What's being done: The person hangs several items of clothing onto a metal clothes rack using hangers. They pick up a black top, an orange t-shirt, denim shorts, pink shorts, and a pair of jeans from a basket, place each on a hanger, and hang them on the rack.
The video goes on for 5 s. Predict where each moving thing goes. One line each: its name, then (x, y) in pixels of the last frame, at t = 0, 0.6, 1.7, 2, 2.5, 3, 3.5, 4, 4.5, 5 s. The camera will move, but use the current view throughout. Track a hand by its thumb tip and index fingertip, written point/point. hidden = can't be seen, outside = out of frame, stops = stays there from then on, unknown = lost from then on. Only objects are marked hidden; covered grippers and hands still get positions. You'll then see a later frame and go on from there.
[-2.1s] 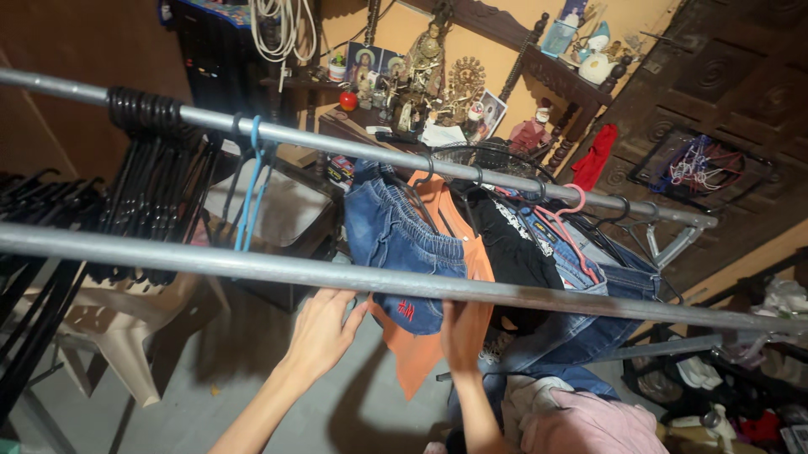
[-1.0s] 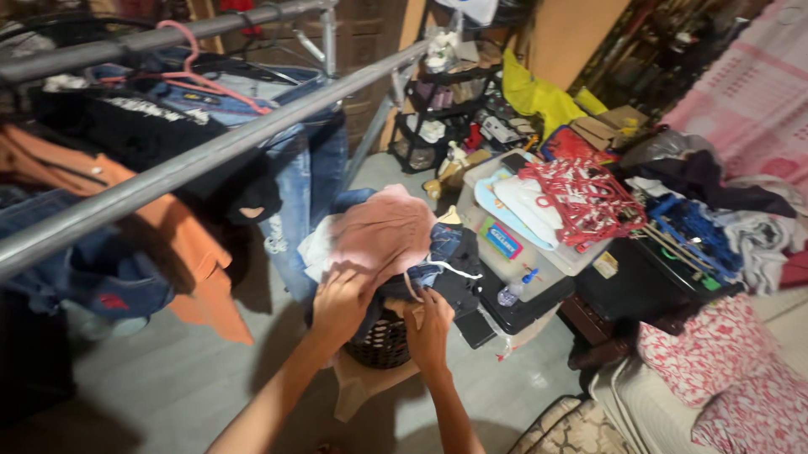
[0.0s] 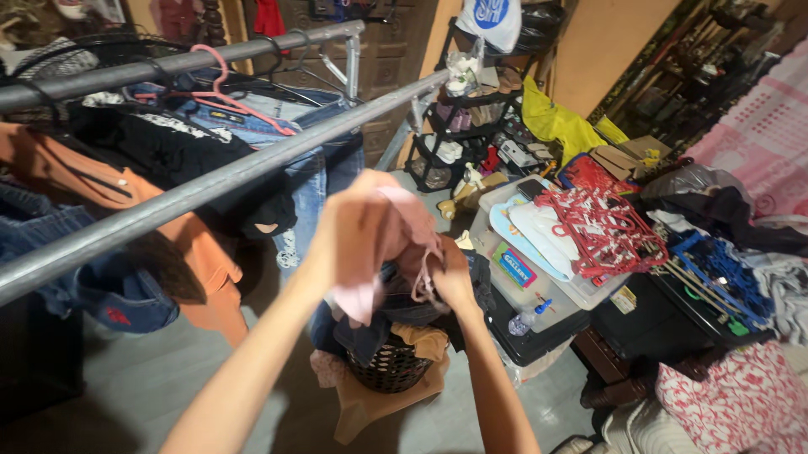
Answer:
pink drawstring shorts: (383, 242) (371, 286) (135, 401) outside outside (107, 364) (113, 391) (109, 368) (144, 348) (146, 312)
left hand: (380, 203)/(396, 198) (333, 311)/(312, 297) outside outside outside outside outside outside outside outside
right hand: (433, 260)/(434, 242) (373, 266)/(349, 233) (219, 293)/(216, 292) (195, 365)/(161, 378) (111, 346)/(28, 345) (8, 336)/outside (24, 337)/outside (14, 320)/outside (76, 302)/outside (110, 312)/outside

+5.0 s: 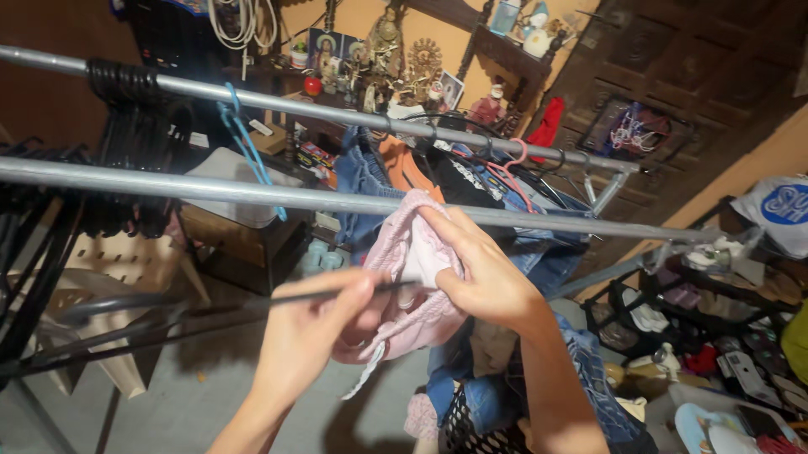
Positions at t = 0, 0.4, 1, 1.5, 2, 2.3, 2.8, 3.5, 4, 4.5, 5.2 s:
pink drawstring shorts: (404, 284) (437, 339) (461, 322) (422, 348) (424, 340) (428, 335) (421, 326) (400, 329) (386, 313) (392, 308) (381, 331)
black plastic hanger: (189, 318) (273, 237) (371, 258) (401, 252) (437, 251) (445, 255) (421, 251) (392, 238) (413, 226) (404, 221) (381, 285)
left hand: (361, 291)/(375, 283) (435, 262)/(429, 267) (355, 352)/(345, 323) (299, 329)/(288, 312) (286, 306)/(269, 297) (305, 284)/(284, 276) (324, 259)/(351, 232) (326, 258)/(326, 239) (269, 253)/(276, 262) (267, 237)/(255, 207) (335, 288)/(335, 275)
right hand: (447, 275)/(426, 210) (437, 273)/(425, 239) (523, 262)/(513, 246) (520, 279)/(515, 261) (540, 288)/(536, 271) (543, 285)/(534, 268) (522, 294)/(508, 270) (492, 287)/(489, 268) (510, 276)/(510, 254) (502, 271)/(496, 257) (454, 332)/(447, 302)

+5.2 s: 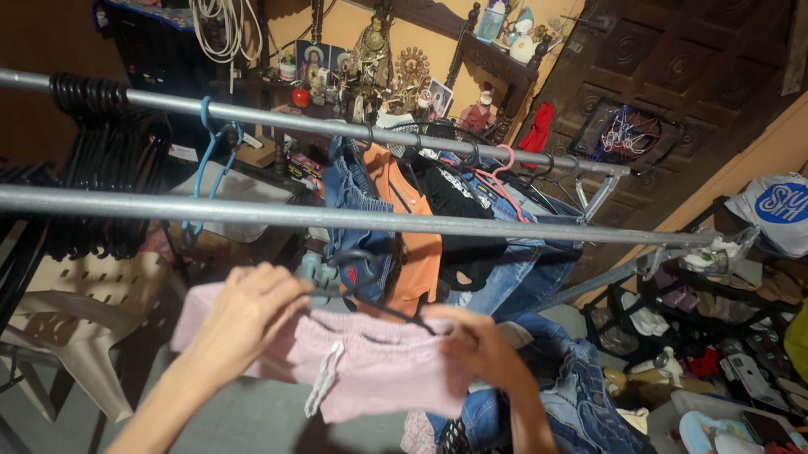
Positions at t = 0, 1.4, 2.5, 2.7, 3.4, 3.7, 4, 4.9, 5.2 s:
pink drawstring shorts: (347, 353) (330, 213) (344, 181) (344, 181) (344, 181) (344, 181) (322, 176) (314, 212) (314, 212)
black plastic hanger: (353, 300) (318, 154) (326, 167) (326, 167) (326, 167) (326, 167) (319, 162) hidden hidden
denim shorts with red logo: (357, 212) (357, 212) (384, 191) (386, 199) (386, 206) stops
orange top: (412, 240) (407, 216) (424, 239) (425, 242) (428, 241) (426, 239) (408, 228) (421, 261) (421, 261)
left hand: (305, 305)/(306, 291) (301, 152)/(308, 143) (415, 199)/(403, 192) (418, 201)/(406, 203) (426, 200)/(416, 204) (380, 186)/(364, 179) (324, 195)/(303, 200) (384, 219)/(358, 183) (424, 320)/(421, 286)
right hand: (436, 346)/(429, 315) (383, 209)/(393, 194) (436, 220)/(441, 223) (439, 220)/(443, 221) (439, 220)/(441, 220) (437, 217)/(444, 210) (404, 221)/(420, 205) (401, 263)/(418, 234) (487, 358)/(514, 343)

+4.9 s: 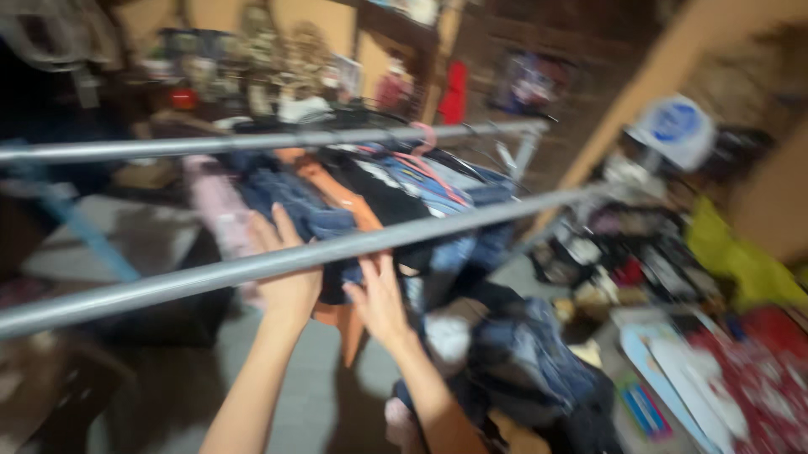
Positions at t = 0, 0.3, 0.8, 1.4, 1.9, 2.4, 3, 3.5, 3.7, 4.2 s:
faded denim shorts: (537, 359) (537, 359) (537, 359) (539, 382) (528, 377) (520, 376) (474, 409) (368, 412) (333, 431) (248, 433)
left hand: (319, 244)/(278, 210) (389, 345)/(378, 309) (465, 403)/(462, 376) (488, 388)/(480, 360) (498, 344)/(496, 332) (445, 327)/(445, 314) (358, 342)/(366, 323) (238, 396)/(239, 379) (187, 408)/(204, 378) outside/(114, 447)
right hand: (351, 287)/(362, 251) (462, 361)/(485, 339) (521, 418)/(537, 399) (555, 411)/(569, 400) (566, 411)/(578, 410) (625, 412)/(624, 403) (585, 406)/(577, 369) (477, 385)/(466, 353) (444, 385)/(426, 355) (383, 372)/(362, 345)

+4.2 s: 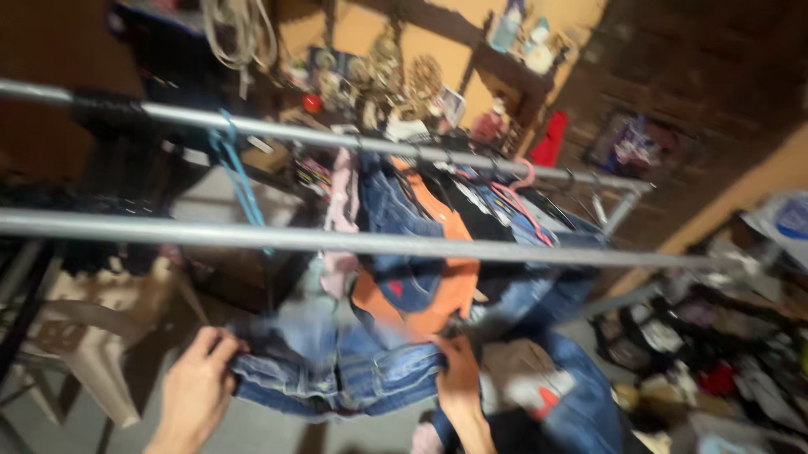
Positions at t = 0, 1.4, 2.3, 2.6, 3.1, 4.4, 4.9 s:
faded denim shorts: (336, 366) (252, 387) (380, 403) (356, 397) (378, 401) (413, 403) (425, 423)
black plastic hanger: hidden hidden (169, 153) (173, 156) (168, 164) (200, 375) (252, 361)
left hand: (227, 362)/(242, 342) (115, 332)/(136, 305) (174, 202)/(163, 196) (177, 205)/(159, 197) (173, 223)/(160, 215) (385, 352)/(394, 345) (427, 351)/(420, 321)
right hand: (445, 361)/(433, 330) (360, 365)/(351, 346) (400, 370)/(384, 338) (403, 374)/(388, 343) (413, 370)/(396, 333) (466, 357)/(435, 293) (445, 332)/(438, 314)

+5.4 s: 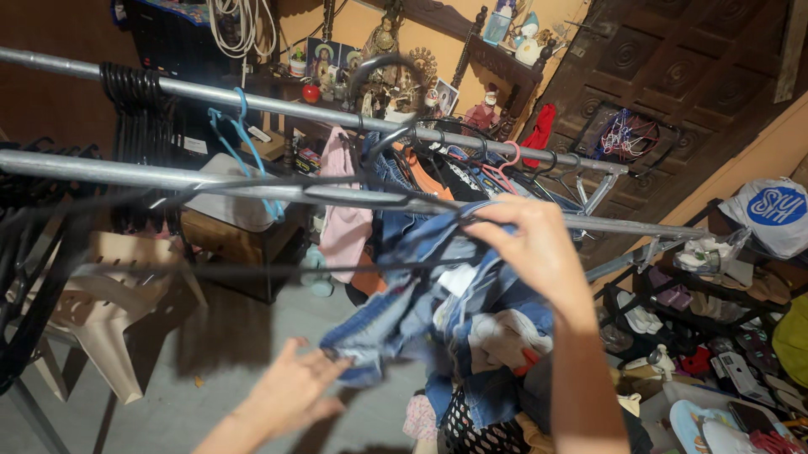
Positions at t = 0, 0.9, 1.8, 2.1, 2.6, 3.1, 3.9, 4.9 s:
faded denim shorts: (423, 296) (368, 261) (366, 259) (360, 265) (365, 262) (369, 269) (355, 258) (363, 304)
black plastic hanger: (328, 214) (399, 197) (404, 191) (407, 189) (384, 188) (411, 181) (398, 191) (382, 249)
left hand: (338, 403)/(345, 356) (236, 245)/(222, 229) (301, 184)/(273, 159) (296, 184)/(270, 172) (275, 191)/(246, 188) (217, 180)/(242, 204) (206, 182)/(225, 194) (221, 259)/(248, 268)
right hand: (470, 231)/(470, 217) (496, 236)/(498, 221) (505, 222)/(505, 207) (509, 232)/(498, 217) (509, 238)/(499, 206) (531, 219)/(522, 209) (508, 241)/(506, 232) (495, 269)/(491, 266)

